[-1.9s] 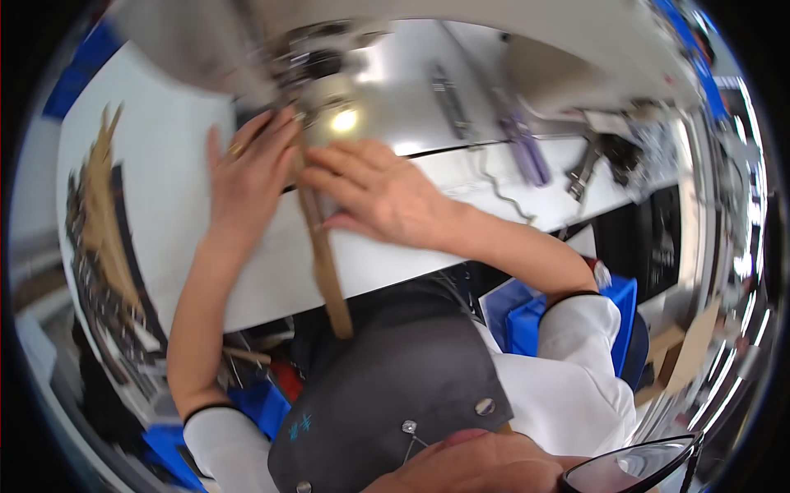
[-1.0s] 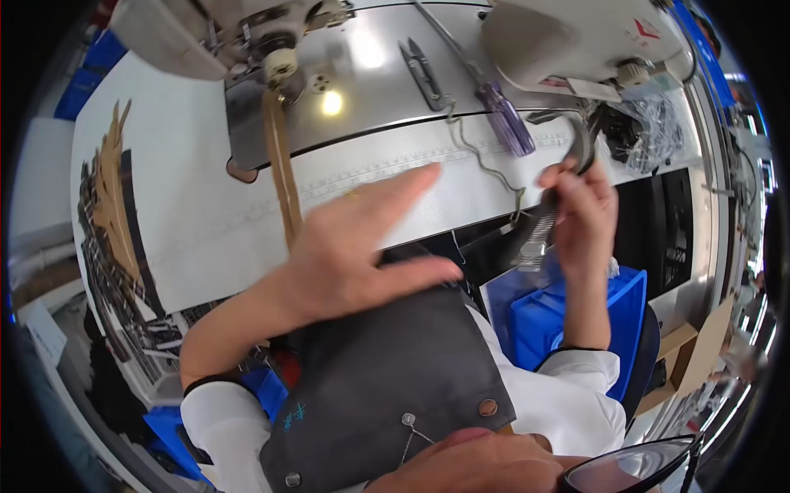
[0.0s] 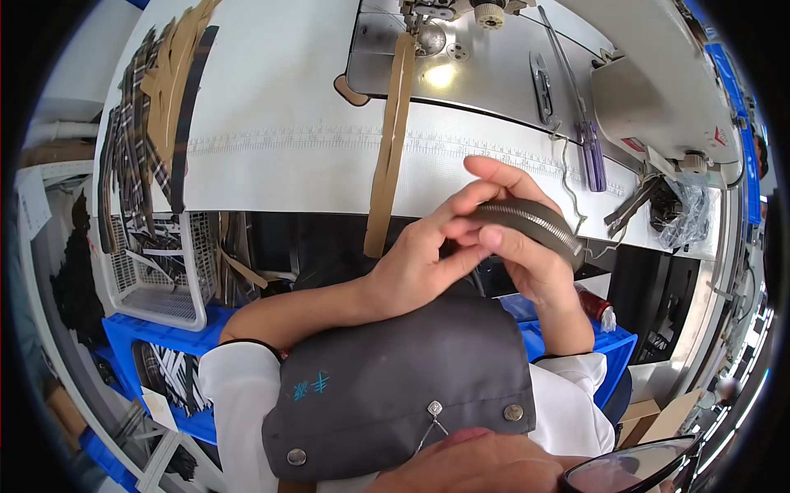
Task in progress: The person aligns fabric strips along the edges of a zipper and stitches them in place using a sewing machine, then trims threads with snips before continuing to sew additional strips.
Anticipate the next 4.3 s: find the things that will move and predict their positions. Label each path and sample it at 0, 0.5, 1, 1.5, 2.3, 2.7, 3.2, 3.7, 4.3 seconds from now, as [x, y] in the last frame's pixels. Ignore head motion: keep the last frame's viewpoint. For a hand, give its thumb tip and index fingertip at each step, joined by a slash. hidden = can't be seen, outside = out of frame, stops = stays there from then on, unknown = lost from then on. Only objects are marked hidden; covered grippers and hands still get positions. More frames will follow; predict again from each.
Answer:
tan fabric strip: [391, 142] [391, 142] [391, 142] [397, 136] [393, 138] [395, 138] [377, 143] [366, 122] [390, 138]
dark olive metal zipper: [528, 219] [462, 178] [457, 180] [470, 168] [414, 121] [416, 124] [405, 146] [374, 123] [427, 134]
left hand: [490, 256]/[491, 190] [453, 229]/[473, 237] [384, 108]/[397, 86] [395, 71]/[406, 48] [389, 65]/[399, 52] [388, 70]/[406, 47] [392, 61]/[404, 45] [391, 60]/[391, 44] [390, 64]/[403, 49]
right hand: [486, 217]/[470, 163] [498, 179]/[494, 147] [474, 176]/[461, 145] [477, 166]/[464, 137] [431, 68]/[422, 56] [435, 72]/[421, 60] [435, 82]/[442, 73] [411, 71]/[417, 63] [453, 81]/[450, 70]

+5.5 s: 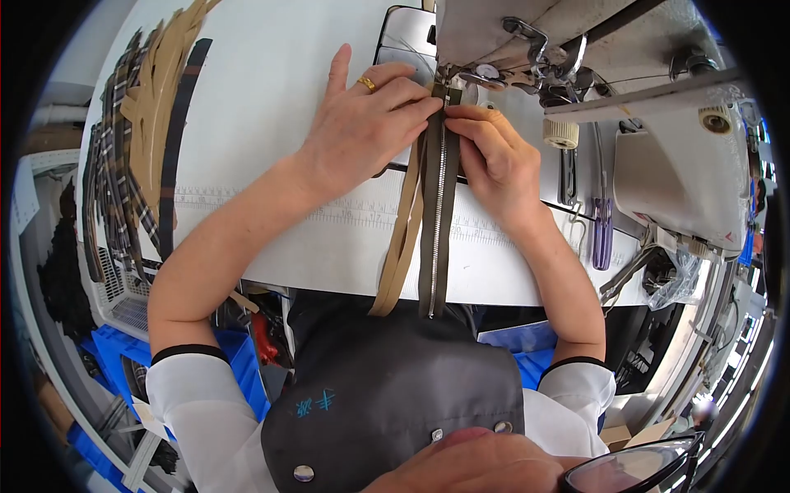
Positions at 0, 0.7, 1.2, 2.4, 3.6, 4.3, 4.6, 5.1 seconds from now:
tan fabric strip: [410, 203] [410, 202] [408, 208] [411, 231] stops
dark olive metal zipper: [439, 200] [438, 199] [434, 206] [434, 214] [432, 212] [434, 199] stops
plaid fabric strip: hidden hidden hidden [119, 180] [373, 230] [397, 198] [397, 195] [402, 201]
left hand: [411, 124]/[432, 104] [412, 125]/[430, 105] [410, 121]/[425, 108] [110, 110]/[108, 114] [387, 167]/[420, 128] [412, 126]/[436, 106] stops
right hand: [460, 135]/[455, 125] [462, 140]/[451, 126] [441, 149]/[444, 110] [442, 146]/[438, 119] [438, 148]/[443, 119] [442, 156]/[448, 122] stops

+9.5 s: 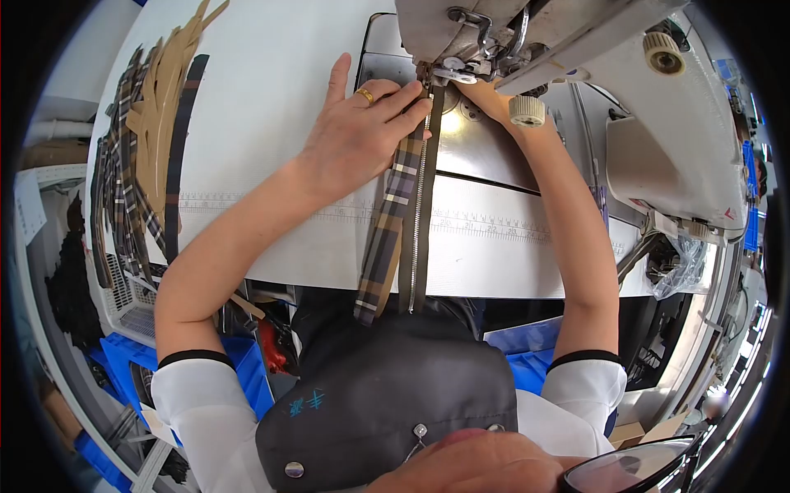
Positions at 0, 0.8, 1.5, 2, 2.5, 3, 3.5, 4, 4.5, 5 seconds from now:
left hand: [413, 130]/[422, 105] [407, 130]/[424, 106] [412, 132]/[424, 104] [397, 123]/[426, 103] [415, 129]/[422, 103] [413, 129]/[422, 103] [400, 127]/[425, 104] [392, 122]/[427, 104] [406, 130]/[429, 107] [397, 135]/[427, 112]
right hand: [445, 75]/[447, 60] [452, 88]/[455, 84] [453, 84]/[450, 85] [446, 83]/[456, 83] [446, 83]/[453, 82] [456, 120]/[441, 97] [457, 123]/[443, 101] [533, 80]/[537, 75] [534, 80]/[540, 79] [463, 103]/[462, 88]

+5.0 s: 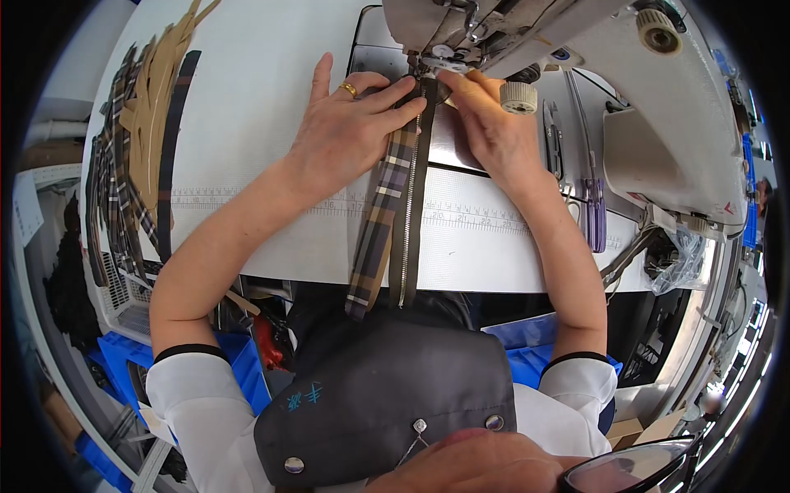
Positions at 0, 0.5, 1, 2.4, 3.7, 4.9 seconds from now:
right hand: [456, 94]/[455, 79] [442, 87]/[446, 79] [482, 79]/[492, 78] [445, 110]/[434, 86] [466, 100]/[459, 95] [474, 103]/[456, 80]

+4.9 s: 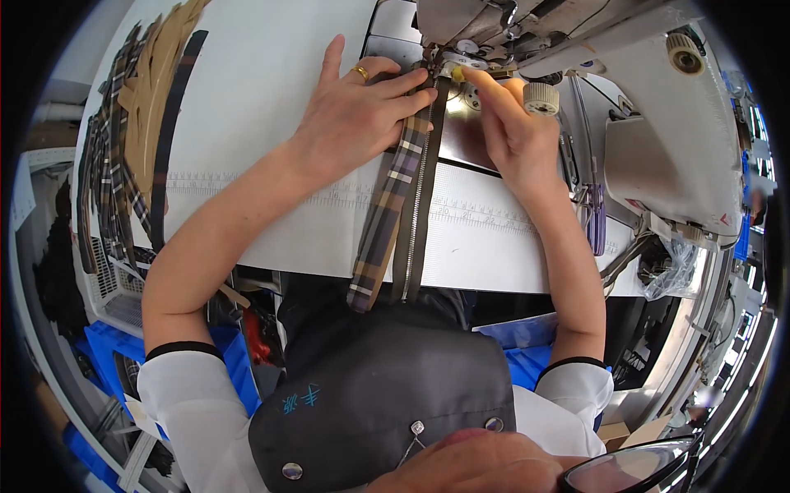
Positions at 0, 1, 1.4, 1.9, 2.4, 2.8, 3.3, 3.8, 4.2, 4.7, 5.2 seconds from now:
tan fabric strip: [391, 246] [391, 246] [391, 246] [386, 196] [376, 306] [412, 202] [411, 206] [391, 279] [382, 302] [381, 298] [383, 310]
dark olive metal zipper: [418, 189] [418, 189] [418, 189] [420, 202] [429, 204] [429, 206] [429, 205] [425, 210] [417, 210] stops
plaid fabric strip: [395, 191] [394, 189] [395, 189] [400, 196] [399, 201] [397, 202] [399, 202] [399, 208] [399, 206] [399, 207] [400, 201]
left hand: [408, 121]/[429, 93] [406, 115]/[429, 89] [402, 112]/[431, 87] [376, 244]/[395, 228] [374, 252]/[390, 246] [365, 255]/[390, 251] [366, 258]/[393, 253] [383, 266]/[380, 265] [384, 265]/[377, 266] [380, 267]/[376, 265] [359, 268]/[393, 264]
right hand: [486, 102]/[471, 78] [467, 100]/[446, 66] [472, 99]/[463, 72] [449, 292]/[429, 274] [422, 284]/[399, 265] [417, 286]/[397, 266] [417, 286]/[401, 269] [407, 305]/[412, 303] [394, 303]/[400, 303] [393, 306]/[399, 302] [398, 310]/[393, 302]

